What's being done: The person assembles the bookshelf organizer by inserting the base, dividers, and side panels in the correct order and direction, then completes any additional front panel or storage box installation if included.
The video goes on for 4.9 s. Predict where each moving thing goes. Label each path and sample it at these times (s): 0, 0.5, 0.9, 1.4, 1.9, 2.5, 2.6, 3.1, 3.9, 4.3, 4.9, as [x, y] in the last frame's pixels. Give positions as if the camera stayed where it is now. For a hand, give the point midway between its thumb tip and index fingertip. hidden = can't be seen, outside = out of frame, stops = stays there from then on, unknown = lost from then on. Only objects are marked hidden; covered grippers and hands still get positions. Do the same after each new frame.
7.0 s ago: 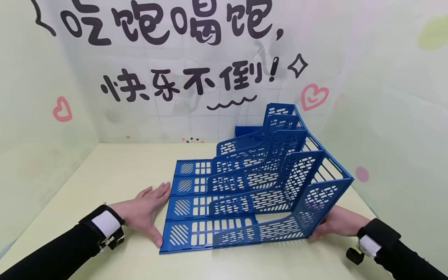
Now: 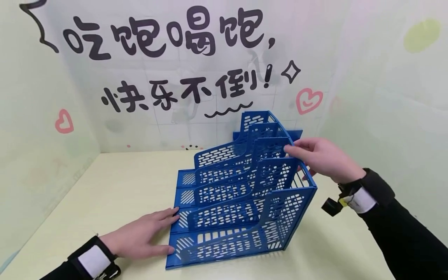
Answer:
blue file rack with dividers: [258, 191] [261, 185] [259, 181] [244, 185] [233, 199] stops
flat blue slotted back panel: [214, 215] [215, 202] [208, 179] [206, 143] [218, 137] [222, 138] [221, 138] [223, 138] [227, 139] [230, 140] [236, 143]
left hand: [172, 231] [168, 216] [157, 185] [155, 150] [160, 138] [159, 113] [159, 115] [166, 113] [175, 111] [179, 111] [186, 111]
right hand: [279, 150] [292, 151] [310, 174] [269, 241] [242, 256] [274, 97] [268, 99] [265, 105] [267, 102] [271, 109] [277, 115]

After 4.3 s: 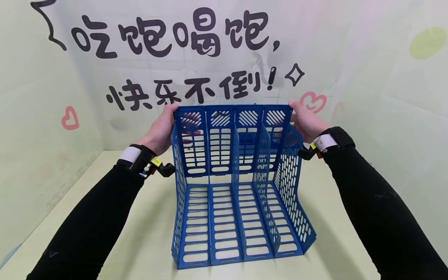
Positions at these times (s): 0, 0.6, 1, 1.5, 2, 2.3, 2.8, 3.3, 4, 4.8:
blue file rack with dividers: [237, 199] [237, 199] [237, 199] [237, 199] [237, 199] [237, 199] [238, 200] [234, 198] [216, 194] [202, 185]
flat blue slotted back panel: [233, 141] [239, 144] [237, 145] [236, 150] [235, 153] [235, 152] [236, 154] [225, 154] [195, 161] [174, 170]
left hand: [183, 110] [190, 110] [189, 114] [187, 122] [186, 125] [186, 125] [185, 126] [171, 136] [166, 175] unknown
right hand: [275, 110] [281, 117] [279, 119] [274, 123] [272, 126] [272, 125] [278, 129] [296, 201] [279, 199] [247, 179]

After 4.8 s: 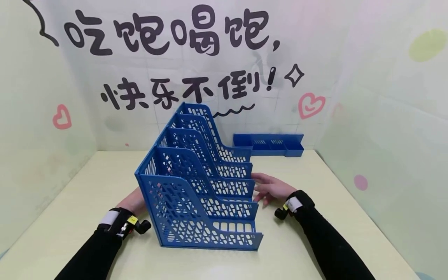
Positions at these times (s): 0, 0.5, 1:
flat blue slotted back panel: [171, 172] [159, 178] [159, 178]
right hand: [246, 181] [245, 154] [250, 157]

